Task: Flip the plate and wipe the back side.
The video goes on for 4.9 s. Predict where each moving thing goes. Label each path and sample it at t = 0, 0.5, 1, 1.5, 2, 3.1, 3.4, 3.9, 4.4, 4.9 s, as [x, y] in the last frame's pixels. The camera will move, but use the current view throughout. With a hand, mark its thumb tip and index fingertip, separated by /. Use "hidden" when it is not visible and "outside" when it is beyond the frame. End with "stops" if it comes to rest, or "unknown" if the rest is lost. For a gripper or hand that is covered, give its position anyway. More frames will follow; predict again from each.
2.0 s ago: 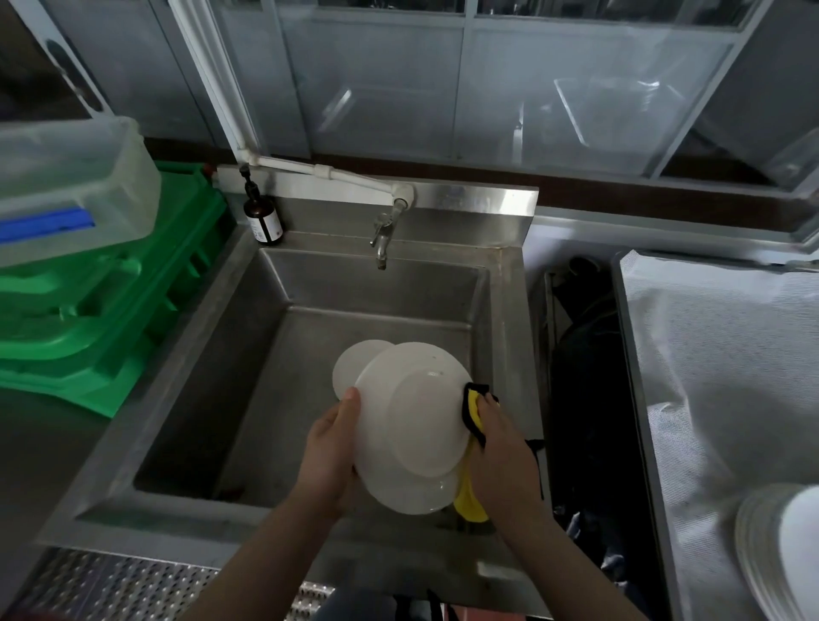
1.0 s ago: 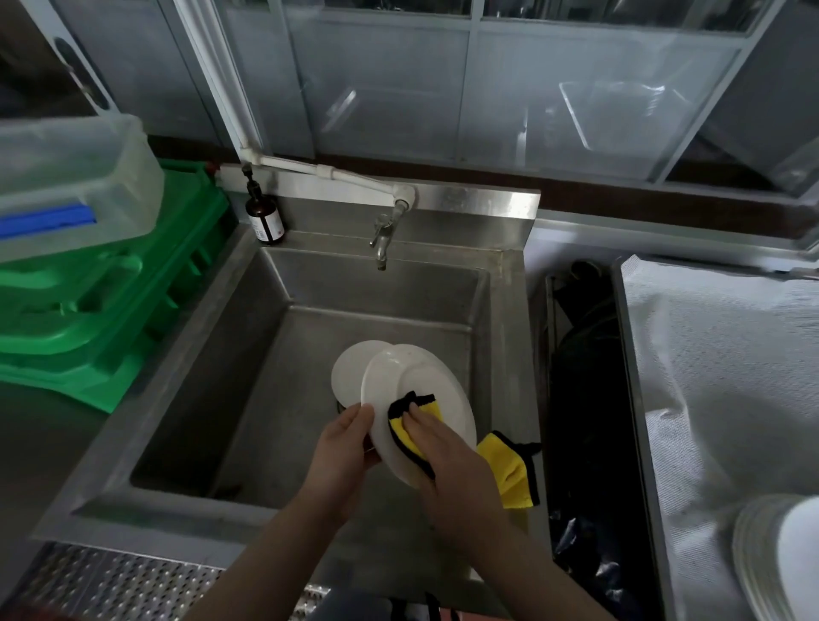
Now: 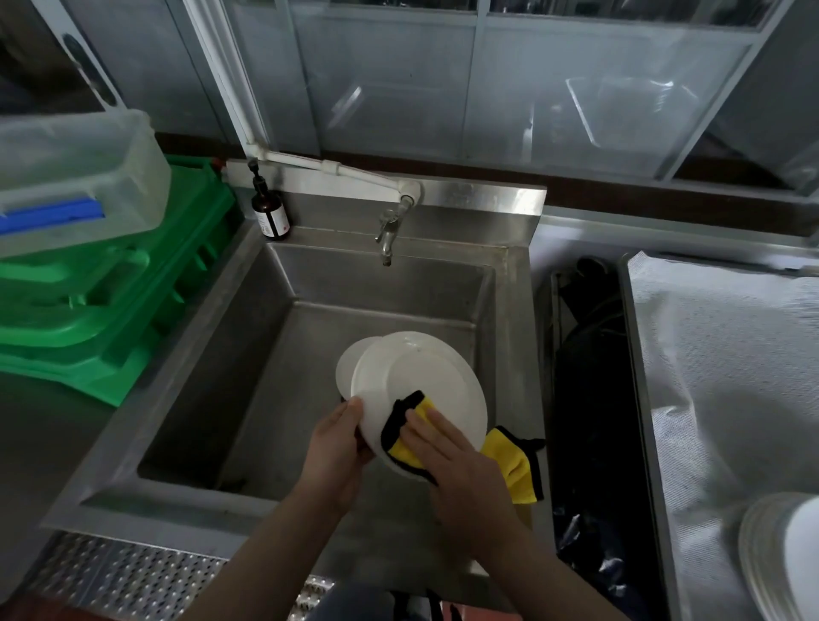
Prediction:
white round plate: [418, 403] [420, 418] [428, 421] [419, 420] [413, 422] [405, 402] [408, 406] [412, 412] [404, 412] [396, 402]
yellow cloth with black trim: [461, 451] [467, 442] [484, 454] [480, 452] [474, 454] [467, 452] [461, 434] [488, 449] [474, 443] [465, 452]
left hand: [356, 403]/[379, 404] [365, 407]/[384, 410] [370, 404]/[391, 407] [360, 401]/[381, 395] [352, 405]/[371, 403] [341, 402]/[358, 400] [342, 402]/[362, 397] [344, 403]/[363, 396] [339, 405]/[357, 395] [336, 411]/[350, 403]
right hand: [430, 463]/[401, 428] [469, 459]/[454, 409] [494, 425]/[490, 383] [487, 427]/[480, 383] [442, 500]/[423, 439] [452, 472]/[416, 432] [464, 457]/[443, 405] [491, 405]/[476, 362] [478, 432]/[459, 388] [463, 479]/[427, 429]

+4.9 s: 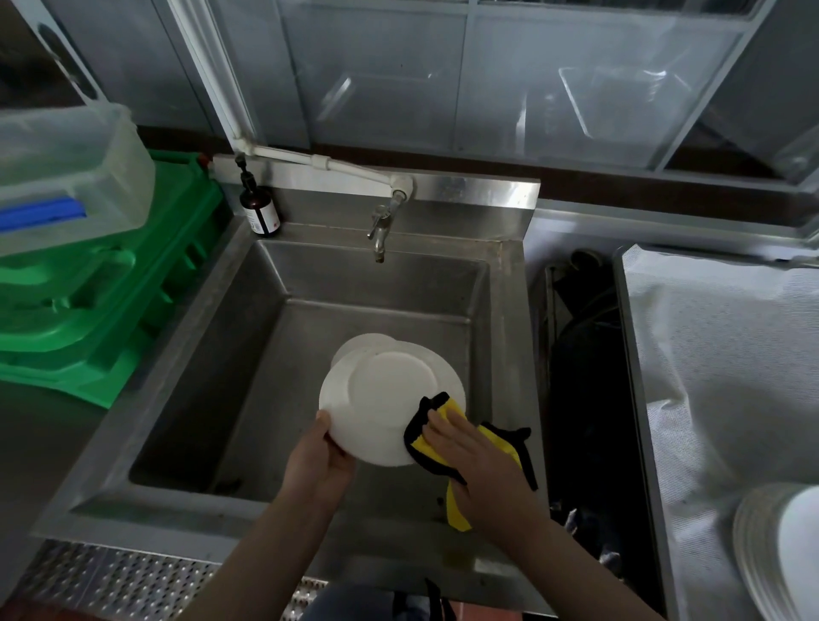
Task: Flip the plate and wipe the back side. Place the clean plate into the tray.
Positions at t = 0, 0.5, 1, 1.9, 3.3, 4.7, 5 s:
white round plate: [392, 402] [388, 401] [393, 402] [393, 411] [403, 430] [416, 442] [415, 445]
yellow cloth with black trim: [462, 451] [455, 462] [466, 451] [477, 446] [516, 469] [554, 472] [554, 472]
left hand: [331, 412]/[345, 404] [327, 412]/[336, 401] [330, 410]/[345, 402] [326, 410]/[342, 401] [327, 409]/[350, 405] [367, 422]/[373, 408] [339, 445]/[364, 403]
right hand: [460, 478]/[423, 428] [466, 482]/[424, 447] [477, 454]/[457, 411] [489, 422]/[483, 384] [558, 436]/[555, 407] [490, 401]/[464, 401] [481, 395]/[463, 390]

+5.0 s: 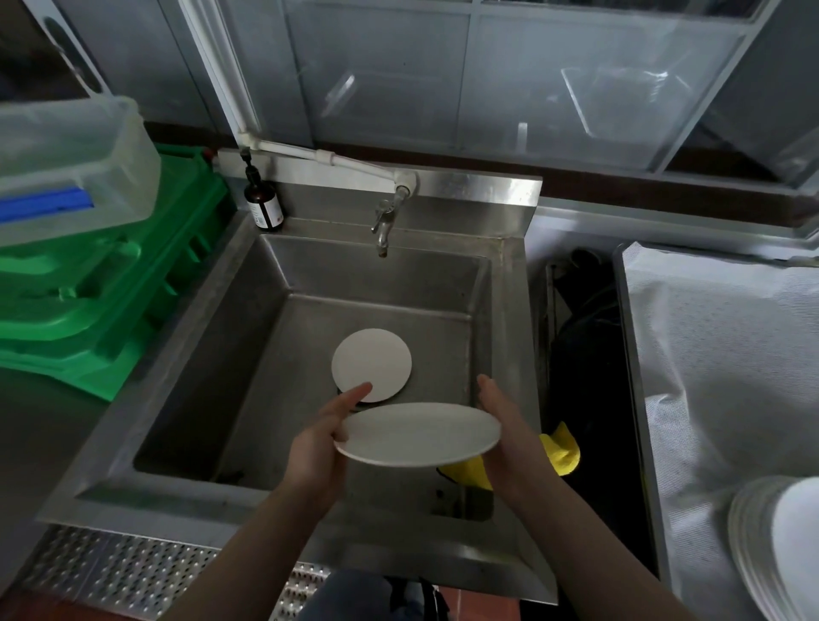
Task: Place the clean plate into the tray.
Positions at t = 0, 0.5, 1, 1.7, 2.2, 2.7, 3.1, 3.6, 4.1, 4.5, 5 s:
white round plate: [417, 434] [414, 439] [422, 450] [446, 500] [526, 539] [695, 544] [774, 552] [807, 564] [789, 554] [800, 557] outside
left hand: [342, 433]/[368, 393] [341, 410]/[351, 384] [342, 439]/[374, 426] [337, 551]/[365, 512] outside/[479, 565] outside/[745, 589] outside outside outside/[785, 538] outside/[755, 525] [623, 561]/[642, 540]
right hand: [482, 386]/[464, 381] [485, 382]/[465, 383] [492, 416]/[479, 403] [539, 535]/[517, 523] [657, 617]/[635, 608] outside outside outside outside outside [805, 567]/[805, 552]

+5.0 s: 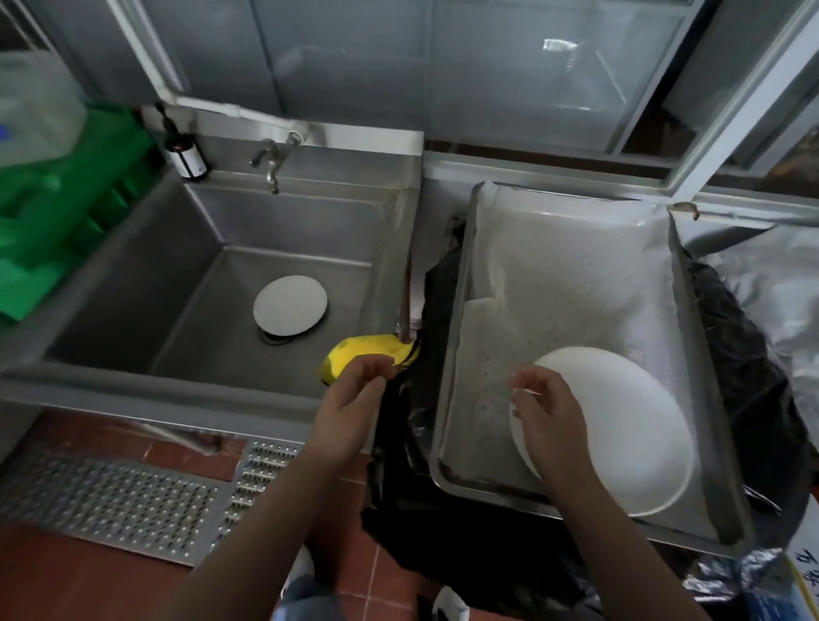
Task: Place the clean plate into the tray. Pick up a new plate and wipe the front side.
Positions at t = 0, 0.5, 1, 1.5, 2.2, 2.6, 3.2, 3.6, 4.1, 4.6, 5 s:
white round plate: [290, 305] [290, 305] [290, 305] [290, 305] [291, 305] [297, 312] [297, 324] [293, 337] [290, 341] [282, 347] [290, 337]
left hand: [377, 385]/[393, 369] [217, 354]/[235, 342] [207, 342]/[221, 334] [226, 318]/[237, 313] [255, 303]/[256, 306] [258, 299]/[265, 305] [252, 314]/[260, 314] [244, 325]/[250, 321] [237, 329]/[240, 327] [224, 338]/[228, 338] [223, 330]/[231, 326]
right hand: [516, 389]/[513, 376] [359, 369]/[355, 354] [322, 343]/[317, 334] [313, 315]/[309, 314] [312, 306]/[324, 305] [315, 308]/[321, 305] [316, 317]/[314, 314] [313, 325]/[318, 328] [324, 332]/[322, 333] [322, 329]/[316, 327] [327, 328]/[322, 331]

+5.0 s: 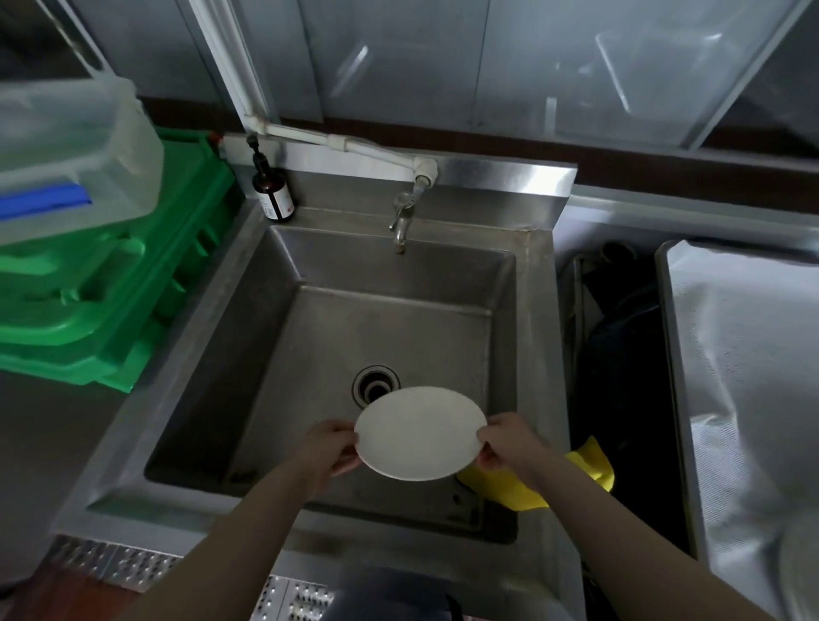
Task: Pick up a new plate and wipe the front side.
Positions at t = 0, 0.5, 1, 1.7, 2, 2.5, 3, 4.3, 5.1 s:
white round plate: [421, 433] [446, 429] [443, 425] [354, 425] [348, 432] [349, 442] [358, 447] [436, 458] [460, 489]
yellow cloth with black trim: [527, 484] [527, 484] [527, 484] [556, 477] [548, 479] [543, 485] [504, 499] [538, 470] [571, 487]
left hand: [356, 441]/[365, 434] [378, 444]/[397, 443] [369, 420]/[394, 412] [274, 417]/[301, 412] [267, 424]/[292, 425] [272, 424]/[297, 429] [280, 421]/[306, 430] [362, 411]/[392, 445] [415, 419]/[418, 466]
right hand: [485, 439]/[475, 439] [516, 446]/[510, 424] [505, 458]/[506, 438] [487, 475]/[476, 455] [487, 474]/[484, 463] [481, 483]/[468, 459] [497, 461]/[479, 422] [487, 430]/[495, 419] [437, 419]/[436, 393]

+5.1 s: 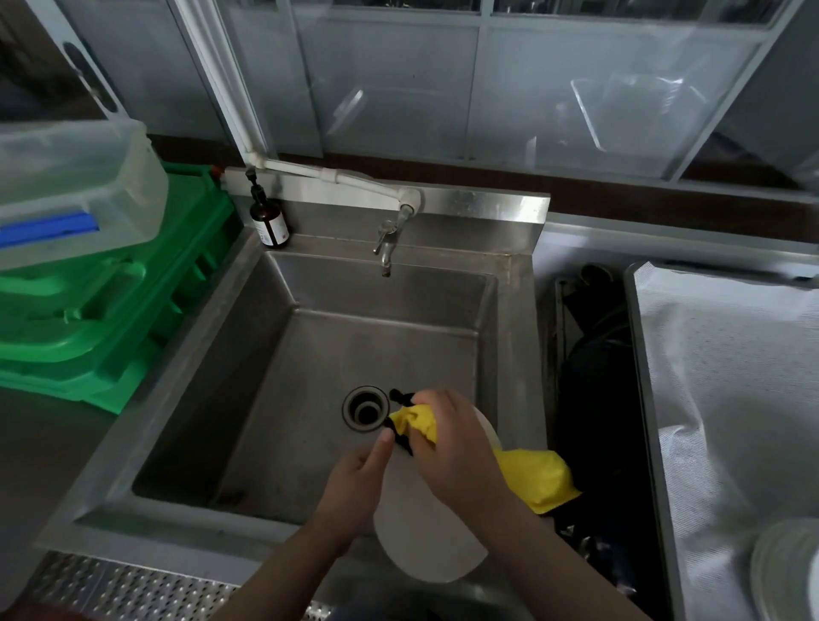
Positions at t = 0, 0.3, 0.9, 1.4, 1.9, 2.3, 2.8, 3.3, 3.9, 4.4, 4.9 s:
white round plate: [433, 493] [428, 488] [418, 462] [423, 477] [421, 481] [408, 459] [414, 465] [433, 473] [412, 462] [415, 459] [427, 464]
yellow cloth with black trim: [499, 461] [501, 465] [512, 454] [502, 455] [500, 461] [512, 464] [512, 464] [493, 476] [510, 475] [522, 481] [507, 478]
left hand: [391, 427]/[394, 473] [382, 425]/[381, 470] [360, 417]/[375, 458] [386, 422]/[388, 468] [378, 425]/[380, 473] [354, 417]/[356, 465] [370, 419]/[369, 467] [391, 421]/[390, 467] [365, 413]/[372, 459] [358, 416]/[370, 462] [387, 428]/[404, 465]
right hand: [413, 427]/[412, 403] [414, 421]/[411, 399] [463, 414]/[469, 408] [433, 414]/[432, 394] [420, 426]/[413, 407] [454, 433]/[453, 421] [435, 426]/[439, 410] [388, 438]/[385, 423] [431, 429]/[432, 424] [464, 451]/[464, 445] [415, 446]/[418, 435]

